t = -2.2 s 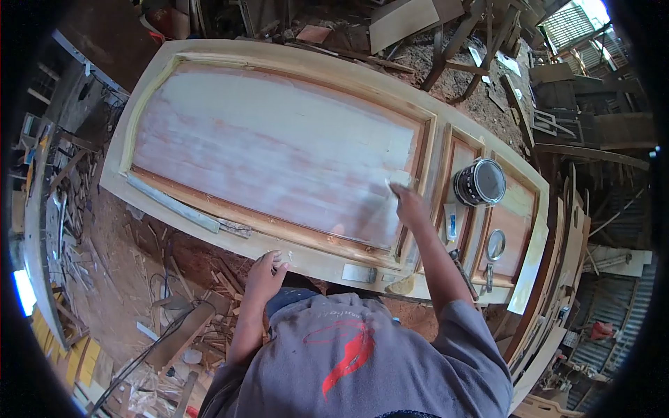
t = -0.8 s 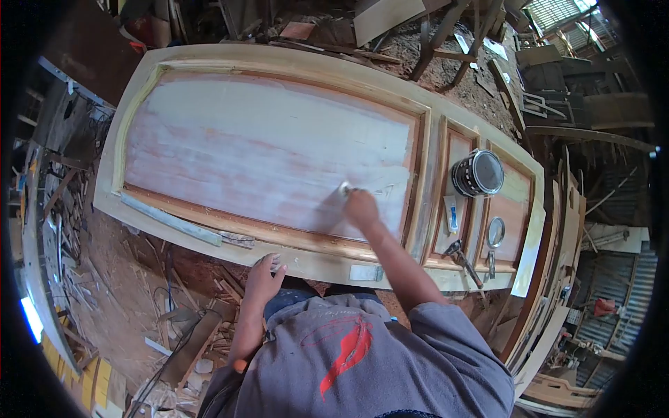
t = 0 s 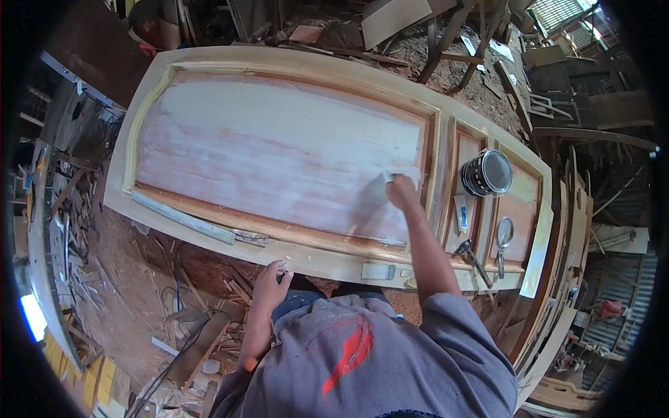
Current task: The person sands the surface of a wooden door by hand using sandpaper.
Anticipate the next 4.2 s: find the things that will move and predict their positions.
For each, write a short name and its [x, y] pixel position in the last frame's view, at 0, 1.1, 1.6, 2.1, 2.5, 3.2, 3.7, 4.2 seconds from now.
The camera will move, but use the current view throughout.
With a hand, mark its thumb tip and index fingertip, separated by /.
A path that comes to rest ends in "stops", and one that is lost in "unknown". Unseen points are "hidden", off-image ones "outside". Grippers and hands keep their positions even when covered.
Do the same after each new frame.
flat rectangular putty scraper: [389, 179] [369, 198] [393, 202] [373, 203] [376, 224] [344, 218] [290, 198] [422, 176]
left hand: [291, 275]/[283, 264] [276, 265]/[270, 255] [263, 258]/[258, 243] [270, 250]/[267, 238] [259, 231]/[258, 217] [211, 216]/[215, 205] [198, 200]/[202, 190] [199, 206]/[201, 196]
right hand: [391, 184]/[391, 185] [370, 202]/[373, 203] [394, 208]/[392, 201] [373, 209]/[372, 209] [373, 220]/[380, 218] [342, 219]/[342, 223] [285, 203]/[291, 195] [420, 174]/[423, 182]

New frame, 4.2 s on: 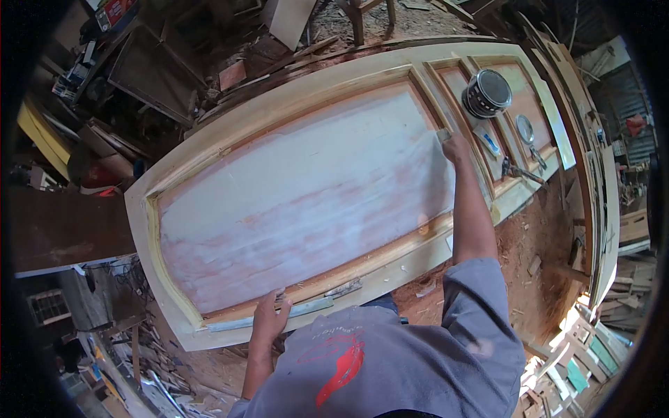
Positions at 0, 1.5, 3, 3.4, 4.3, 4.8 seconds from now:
flat rectangular putty scraper: [443, 136] [232, 249] [214, 282] [331, 306] [541, 283] [579, 224]
left hand: [289, 302]/[282, 292] [208, 338]/[204, 328] [172, 330]/[169, 321] [200, 331]/[197, 319] [487, 285]/[483, 272] [555, 190]/[549, 184]
right hand: [442, 136]/[447, 140] [234, 257]/[238, 254] [214, 289]/[217, 275] [339, 320]/[339, 302] [544, 290]/[544, 278] [582, 230]/[581, 222]

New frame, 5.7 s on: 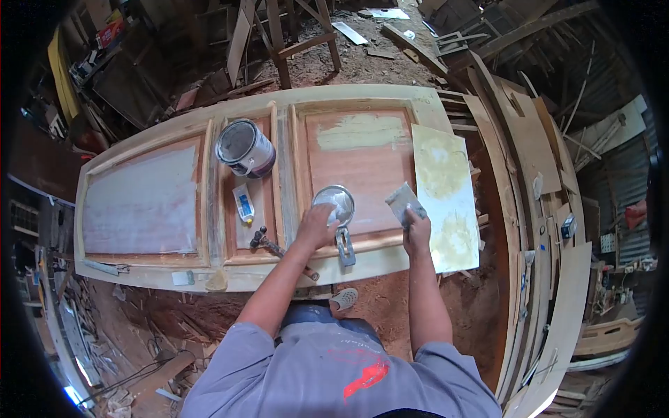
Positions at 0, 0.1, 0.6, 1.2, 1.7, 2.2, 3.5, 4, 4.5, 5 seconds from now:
flat rectangular putty scraper: [405, 204] [394, 175] [351, 136] [358, 124] [370, 115] [359, 127] [339, 131] [323, 124] [337, 119] [320, 121]
left hand: [337, 223]/[334, 206] [325, 199]/[318, 182] [316, 177]/[311, 155] [312, 175]/[309, 155] stops
right hand: [408, 208]/[406, 202] [394, 179]/[394, 176] [355, 144]/[350, 131] [355, 127]/[360, 129] [371, 115]/[369, 114] [359, 130]/[356, 127] [336, 134]/[340, 135] [327, 131]/[324, 118] [343, 122]/[338, 120] [330, 124]/[320, 122]

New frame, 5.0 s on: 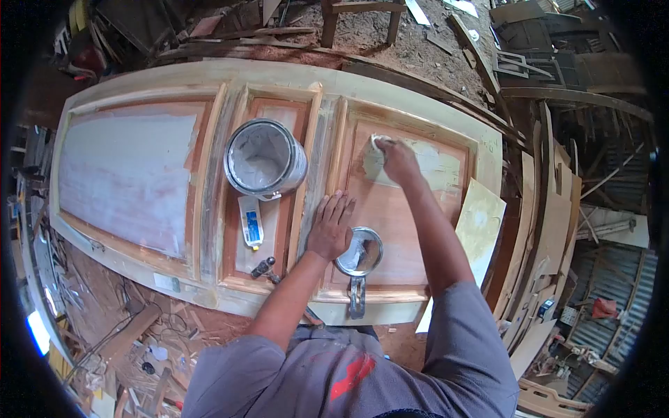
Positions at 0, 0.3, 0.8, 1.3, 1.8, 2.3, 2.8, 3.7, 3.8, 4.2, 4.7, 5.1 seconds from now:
flat rectangular putty scraper: [377, 143] [369, 179] [362, 185] [389, 189] [375, 143] [370, 132] [374, 149] [363, 145] [369, 167] [397, 180] [362, 190] [359, 154]
right hand: [390, 154]/[378, 143] [386, 185]/[372, 170] [377, 190]/[365, 176] [400, 188]/[405, 185] [387, 151]/[377, 138] [381, 139]/[370, 129] [383, 162]/[373, 146] [376, 159]/[365, 137] [378, 178]/[369, 157] [402, 187]/[391, 174] [374, 199]/[361, 186] [367, 161]/[360, 156]

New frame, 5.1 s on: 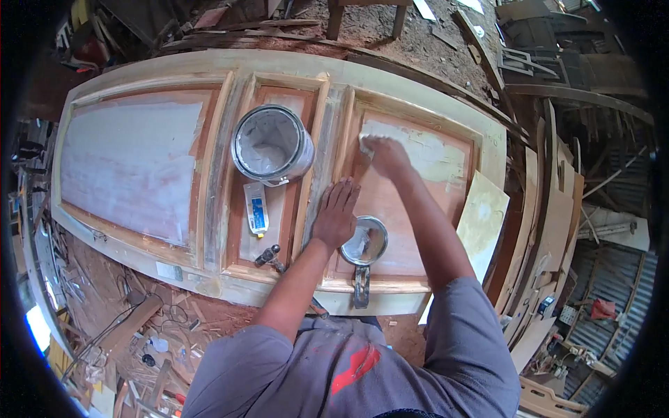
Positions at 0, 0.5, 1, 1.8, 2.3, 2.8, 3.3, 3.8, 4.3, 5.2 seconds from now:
flat rectangular putty scraper: [366, 143] [400, 171] [452, 165] [442, 197] [430, 194] [396, 197] [453, 242] [423, 307] [385, 306] [406, 273]
left hand: [350, 215]/[355, 187] [353, 214]/[358, 186] [351, 213]/[359, 185] [353, 216]/[360, 187] [354, 217]/[361, 189] [354, 218]/[362, 190] [353, 216]/[361, 191] [358, 228]/[371, 206] [369, 344]/[367, 329] outside/[282, 410]
right hand: [373, 150]/[366, 145] [415, 183]/[401, 170] [452, 171]/[450, 156] [454, 203]/[444, 189] [442, 198]/[436, 184] [402, 204]/[401, 201] [465, 250]/[462, 237] [432, 316]/[432, 303] [400, 321]/[398, 306] outside

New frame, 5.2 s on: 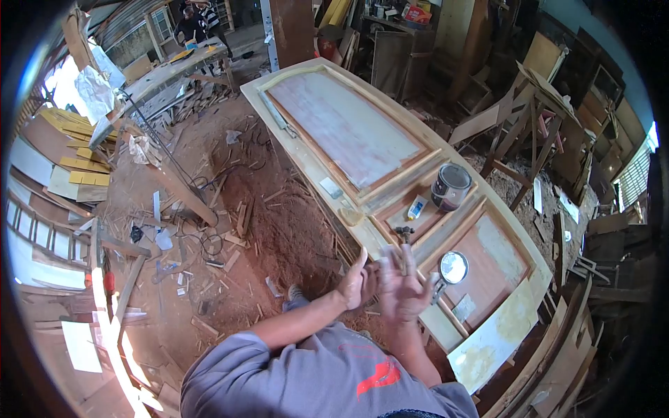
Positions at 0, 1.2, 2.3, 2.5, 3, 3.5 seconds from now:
left hand: [365, 249]/[393, 260] [221, 125]/[232, 123] [206, 82]/[206, 83] [201, 82]/[201, 84] [190, 75]/[191, 77] [194, 67]/[194, 68]
right hand: [437, 276]/[405, 248] [235, 131]/[239, 121] [205, 69]/[209, 70] [197, 75]/[200, 67] [213, 64]/[214, 61] [225, 50]/[225, 46]

